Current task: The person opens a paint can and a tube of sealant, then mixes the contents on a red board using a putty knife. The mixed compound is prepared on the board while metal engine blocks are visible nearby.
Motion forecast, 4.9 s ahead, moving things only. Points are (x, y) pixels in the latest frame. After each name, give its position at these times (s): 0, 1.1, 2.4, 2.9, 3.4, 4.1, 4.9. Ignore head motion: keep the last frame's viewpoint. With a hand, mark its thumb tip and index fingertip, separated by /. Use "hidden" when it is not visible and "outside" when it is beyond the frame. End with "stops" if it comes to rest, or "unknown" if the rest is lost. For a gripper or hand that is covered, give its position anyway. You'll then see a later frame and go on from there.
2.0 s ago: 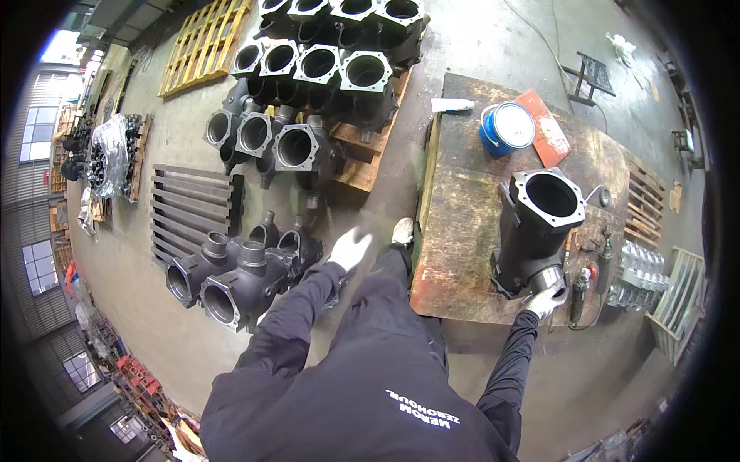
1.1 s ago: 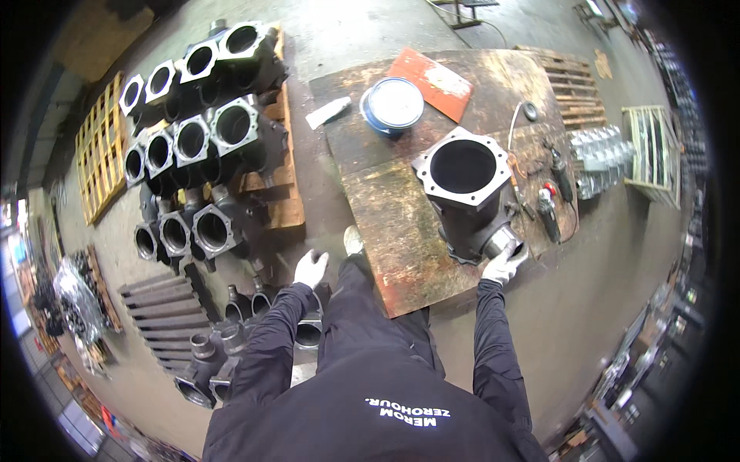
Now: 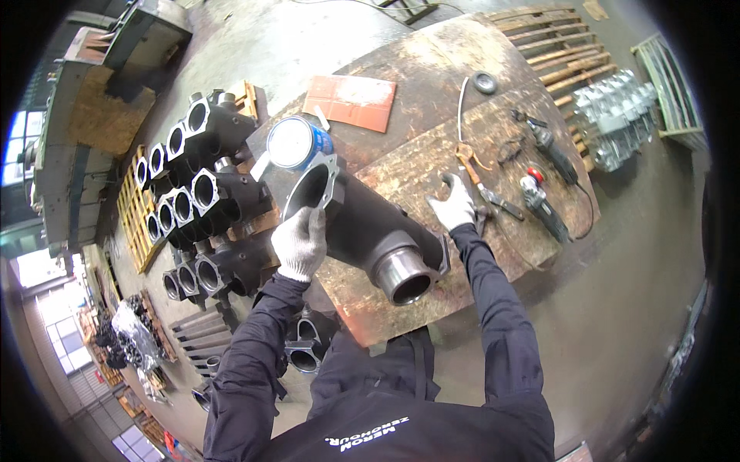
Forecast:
black cast metal housing: (364, 231) (355, 230) (353, 230) (354, 229) (348, 229) (349, 225) (327, 216)
red mixing board: (350, 102) (350, 102) (347, 105) (376, 106) (383, 104) (381, 107) (373, 105)
flat metal putty knife: (321, 117) (321, 117) (321, 117) (321, 117) (336, 119) (368, 143) (434, 197)
left hand: (320, 208)/(316, 222) (336, 236)/(326, 237) (340, 247)/(328, 232) (342, 244)/(330, 235) (359, 251)/(339, 238) (342, 238)/(330, 230) (348, 214)/(332, 205)
right hand: (426, 198)/(446, 176) (378, 145)/(397, 123) (375, 128)/(383, 81) (377, 128)/(383, 99) (340, 105)/(341, 104) (395, 129)/(423, 102) (443, 213)/(458, 197)

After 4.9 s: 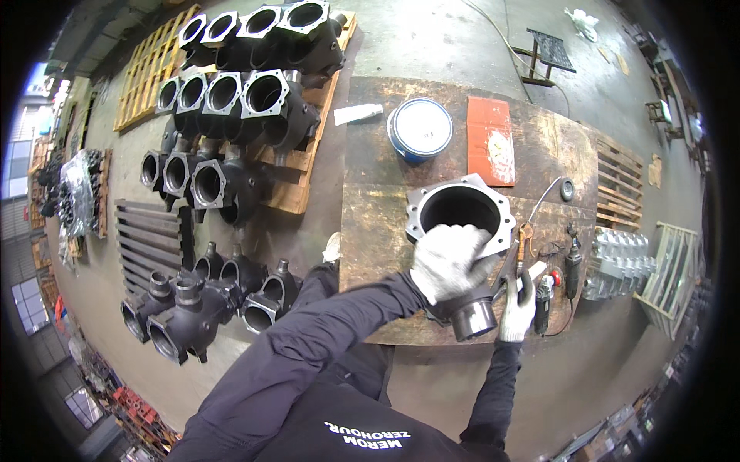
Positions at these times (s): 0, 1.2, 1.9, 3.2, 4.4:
black cast metal housing: (460, 243) (461, 254) (456, 248) (451, 257) (451, 257)
blue paint can: (419, 129) (426, 133) (395, 165) (416, 359) (496, 319)
flat metal putty knife: (531, 275) (523, 308) (532, 309) hidden (466, 398)
left hand: (495, 262)/(481, 242) (422, 112)/(415, 111) (399, 153)/(398, 159) (406, 383)/(402, 375) (434, 390)/(444, 373)
right hand: (512, 281)/(522, 273) (500, 314)/(516, 315) (495, 304)/(513, 307) (483, 294)/(499, 288) (465, 384)/(474, 382)

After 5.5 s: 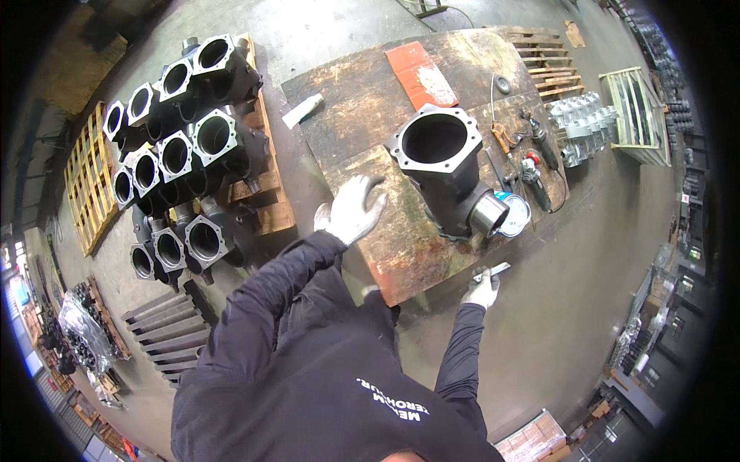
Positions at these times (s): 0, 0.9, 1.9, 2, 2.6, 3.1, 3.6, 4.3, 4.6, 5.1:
blue paint can: (511, 215) (511, 215) (511, 215) (511, 215) (500, 214) (500, 211) (495, 131) (395, 66) (395, 66) (400, 73)
red mixing board: (421, 77) (421, 77) (424, 81) (424, 84) (418, 88) (392, 103) (372, 119) (362, 131) stops
flat metal putty knife: (494, 271) (493, 245) (539, 264) (535, 261) hidden hidden hidden hidden hidden hidden
left hand: (382, 199)/(379, 183) (313, 140)/(306, 123) (397, 77)/(401, 48) (396, 80)/(417, 52) (387, 77)/(413, 52) (361, 125)/(357, 84) (345, 154)/(330, 116) (323, 166)/(336, 151) (330, 175)/(341, 156) (333, 159)/(334, 155)
right hand: (486, 269)/(490, 269) (506, 245)/(507, 244) (532, 259)/(528, 269) (529, 256)/(525, 266) (509, 221)/(517, 235) (521, 218)/(518, 224) (521, 135)/(522, 143) (408, 46)/(416, 55) (403, 45)/(412, 55) (415, 48)/(427, 49)

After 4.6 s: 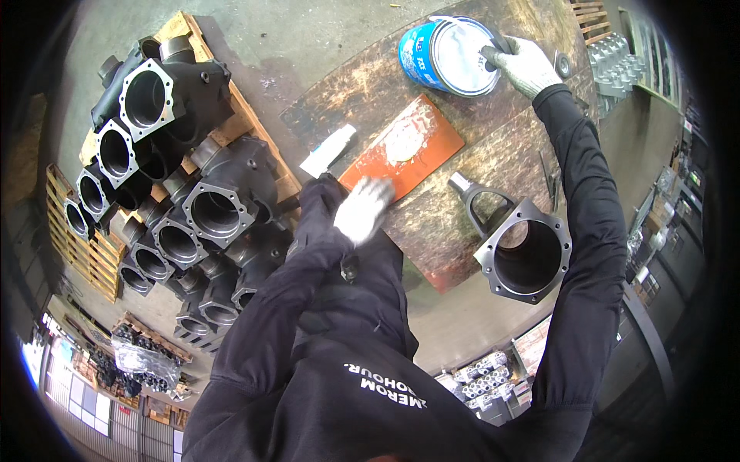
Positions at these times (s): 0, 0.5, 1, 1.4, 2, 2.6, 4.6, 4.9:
blue paint can: (449, 55) (447, 53) (442, 55) (427, 60) stops
flat metal putty knife: hidden hidden hidden hidden (440, 142) (448, 161) (433, 141) (430, 139)
white sealant tube: (328, 150) (328, 150) (328, 150) (328, 150) (328, 150) (328, 150) (336, 143) (344, 138)
left hand: (381, 218)/(389, 193) (383, 204)/(379, 193) (394, 115)/(392, 98) (385, 112)/(383, 94) (337, 179)/(340, 179) (332, 191)/(329, 183) (333, 167)/(319, 136) (345, 152)/(334, 122)
right hand: (481, 49)/(488, 60) (492, 46)/(502, 41) (480, 69)/(492, 74) (471, 115)/(471, 120) (437, 147)/(444, 145) (441, 162)/(451, 155) (424, 145)/(433, 144) (447, 123)/(461, 125)

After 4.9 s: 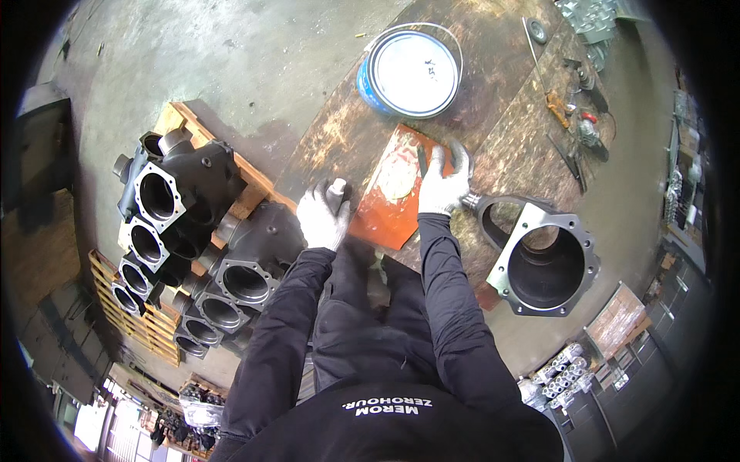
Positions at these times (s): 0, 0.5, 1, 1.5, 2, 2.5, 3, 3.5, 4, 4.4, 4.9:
left hand: (345, 203)/(325, 179) (387, 114)/(361, 74) (406, 117)/(375, 64) (400, 115)/(374, 60) (403, 114)/(381, 64) (403, 103)/(382, 60) (415, 112)/(378, 76) (404, 106)/(378, 77) (405, 112)/(374, 85) (404, 113)/(369, 85) (395, 111)/(364, 73)
right hand: (431, 146)/(448, 141) (403, 76)/(424, 44) (400, 79)/(390, 43) (397, 100)/(394, 43) (397, 105)/(397, 54) (393, 89)/(382, 45) (430, 104)/(404, 96) (416, 107)/(401, 98) (419, 120)/(402, 111) (391, 114)/(380, 106) (375, 204)/(383, 190)

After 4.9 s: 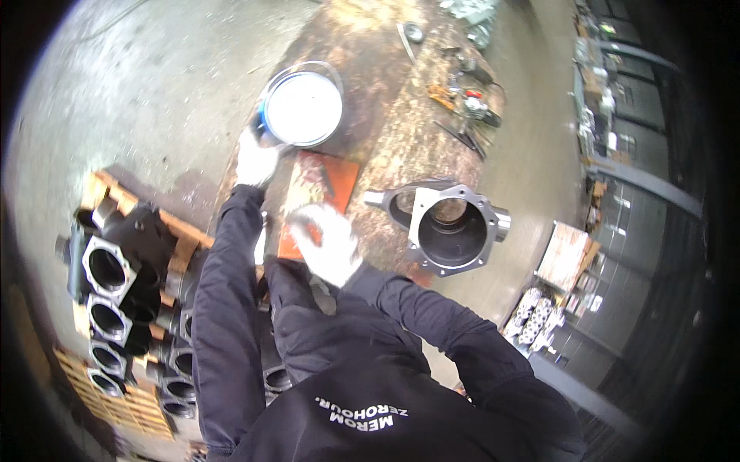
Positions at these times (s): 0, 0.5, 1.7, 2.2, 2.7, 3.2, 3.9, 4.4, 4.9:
blue paint can: (301, 109) (295, 108) (298, 111) (298, 111) (298, 111) (294, 114) (285, 108) (304, 115) (271, 112)
white sealant tube: (261, 238) (261, 238) (260, 227) (262, 206) (263, 215) stops
left hand: (293, 142)/(261, 114) (281, 141)/(250, 118) (266, 245)/(251, 236) (281, 224)/(260, 216) (235, 251)/(221, 243) (205, 225)/(199, 219) (227, 214)/(224, 209) (222, 187)/(216, 179) (266, 149)/(226, 96)
right hand: (294, 226)/(297, 213) (531, 201)/(529, 193) (476, 204)/(494, 186) (486, 186)/(502, 170) (369, 89)/(389, 64) (299, 91)/(311, 63) (266, 101)/(285, 74) (251, 97)/(274, 71) (517, 107)/(513, 101)

